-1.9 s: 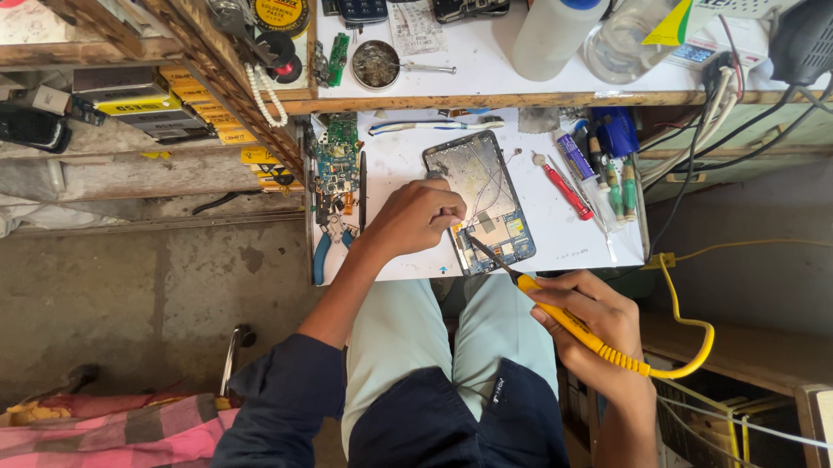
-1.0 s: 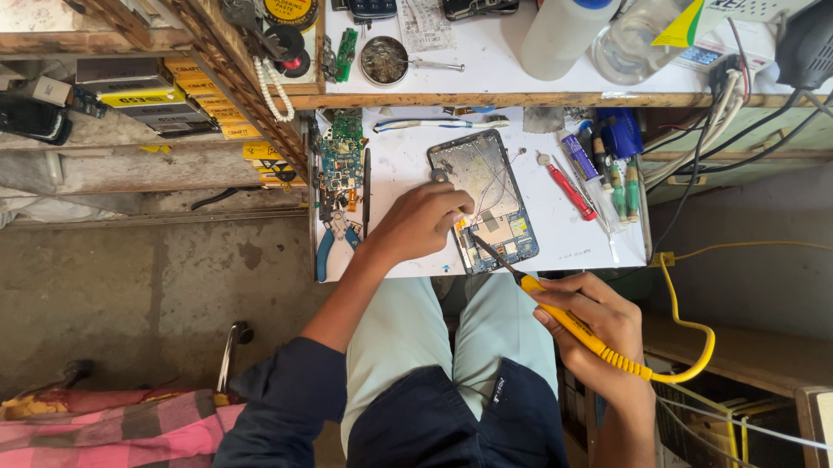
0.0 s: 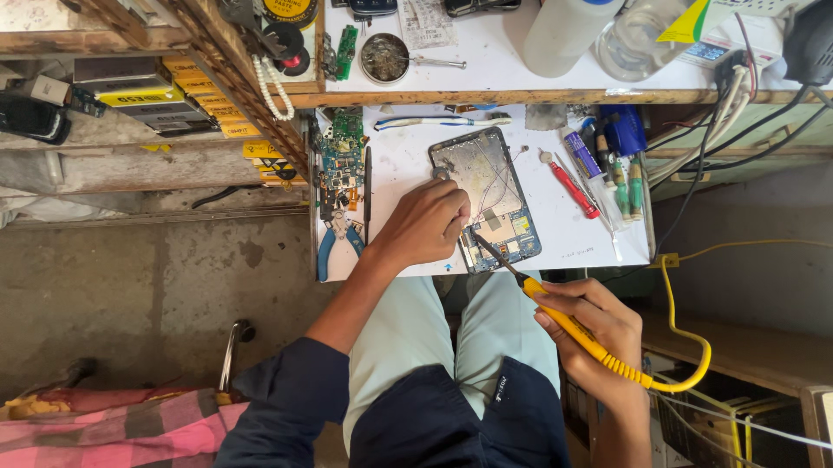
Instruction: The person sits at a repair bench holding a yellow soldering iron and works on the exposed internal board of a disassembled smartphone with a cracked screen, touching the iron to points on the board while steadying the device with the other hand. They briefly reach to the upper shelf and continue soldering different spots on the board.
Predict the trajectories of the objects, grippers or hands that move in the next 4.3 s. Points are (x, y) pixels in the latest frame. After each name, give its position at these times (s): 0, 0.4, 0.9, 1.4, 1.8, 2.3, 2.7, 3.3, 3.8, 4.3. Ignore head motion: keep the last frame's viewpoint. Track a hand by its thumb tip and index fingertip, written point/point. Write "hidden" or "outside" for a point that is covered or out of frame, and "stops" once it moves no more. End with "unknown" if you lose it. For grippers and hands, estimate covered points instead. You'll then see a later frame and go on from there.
yellow soldering iron: (562, 319) (562, 323) (559, 326) (560, 325) (558, 320) (561, 311) (597, 308) (613, 311) stops
left hand: (457, 217)/(455, 218) (459, 213)/(459, 212) (458, 213)/(460, 212) (456, 214)/(461, 213) (458, 214)/(461, 212) (462, 214)/(462, 212) (451, 207)/(450, 201) (444, 210)/(455, 200) (441, 213)/(448, 202) (434, 205)/(449, 195)
right hand: (537, 314)/(541, 294) (537, 317)/(539, 296) (538, 319)/(539, 299) (537, 316)/(537, 296) (535, 314)/(538, 294) (538, 310)/(542, 289) (577, 301)/(582, 285) (596, 301)/(601, 287) stops

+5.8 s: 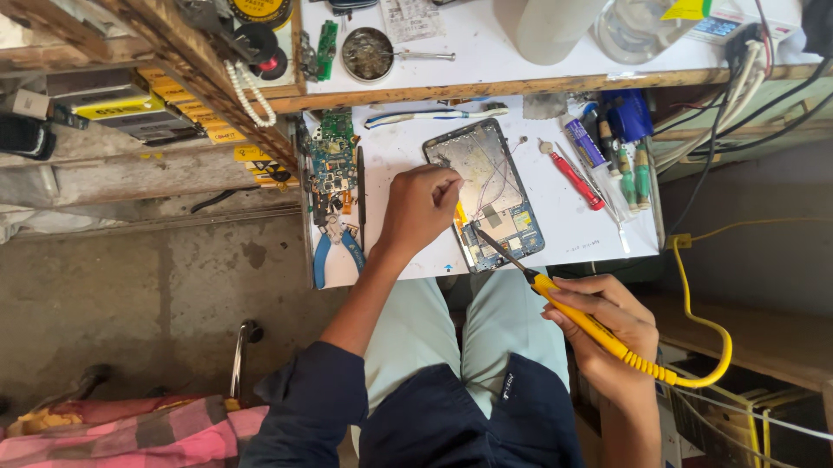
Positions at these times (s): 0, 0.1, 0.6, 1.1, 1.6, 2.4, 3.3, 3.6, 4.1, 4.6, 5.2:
yellow soldering iron: (573, 313) (569, 314) (570, 317) (563, 320) (566, 324) (562, 329) (563, 329) (561, 327) (559, 325) stops
right hand: (548, 312)/(553, 291) (547, 314)/(551, 292) (549, 316)/(549, 293) (553, 315)/(541, 293) (557, 316)/(543, 294) (552, 321)/(539, 303) (551, 318)/(542, 301) (549, 318)/(540, 300) (546, 317)/(536, 297) stops

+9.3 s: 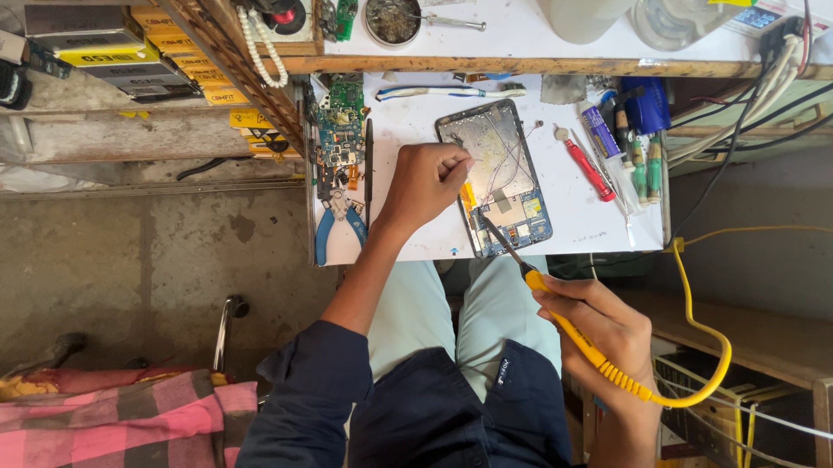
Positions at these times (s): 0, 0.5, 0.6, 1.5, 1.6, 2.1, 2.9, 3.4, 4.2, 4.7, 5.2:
yellow soldering iron: (562, 320) (575, 320) (573, 320) (562, 314) (565, 313) (566, 315) (567, 317) (565, 316) (586, 315) (596, 313) (592, 298)
right hand: (545, 309)/(542, 290) (563, 307)/(554, 287) (561, 310)/(554, 287) (547, 307)/(543, 287) (547, 305)/(545, 285) (550, 304)/(546, 287) (550, 307)/(546, 288) (549, 307)/(544, 287) (561, 300)/(566, 287) (566, 296)/(581, 283) (564, 284)/(579, 272)

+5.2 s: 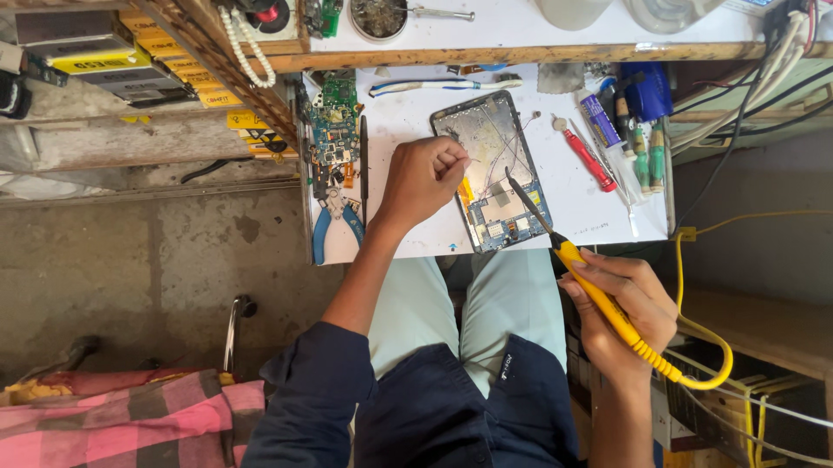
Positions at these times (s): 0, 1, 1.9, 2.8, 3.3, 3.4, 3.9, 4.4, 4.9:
yellow soldering iron: (595, 291) (600, 275) (599, 277) (601, 278) (604, 280) (604, 280) (593, 277) (567, 270) (563, 271)
right hand: (566, 277)/(581, 265) (574, 262)/(587, 248) (572, 264)/(584, 250) (573, 263)/(586, 250) (577, 266)/(590, 253) (577, 266)/(590, 253) (564, 265)/(579, 252) (541, 260)/(547, 241) (538, 262)/(543, 245)

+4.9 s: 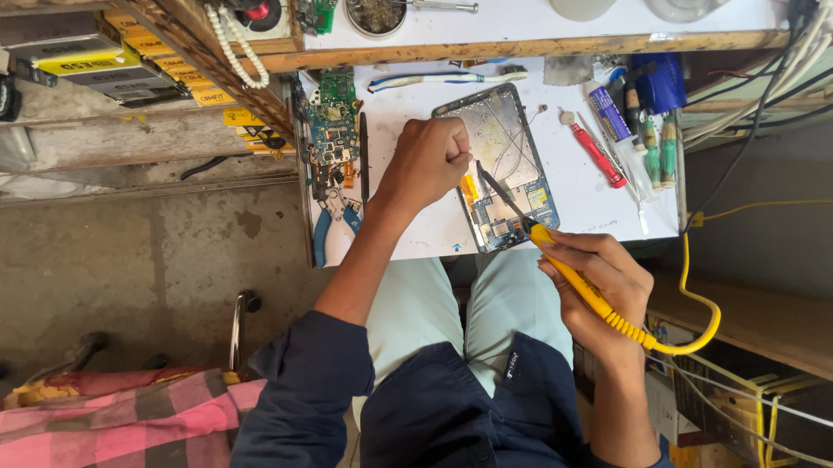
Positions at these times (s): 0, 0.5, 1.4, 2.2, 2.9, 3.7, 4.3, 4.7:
yellow soldering iron: (570, 270) (579, 279) (571, 211) (520, 172) stops
thin wire: (472, 157) (474, 157) (474, 149) (481, 159) stops
left hand: (467, 158)/(461, 154) (469, 156)/(462, 153) (466, 152)/(466, 145) (471, 161)/(474, 156) (472, 159)/(476, 156) (477, 159)/(480, 158) (479, 162)/(483, 155) (479, 159)/(477, 160)
right hand: (544, 261)/(549, 244) (552, 261)/(559, 246) (550, 210)/(547, 196) (487, 171)/(492, 156) stops

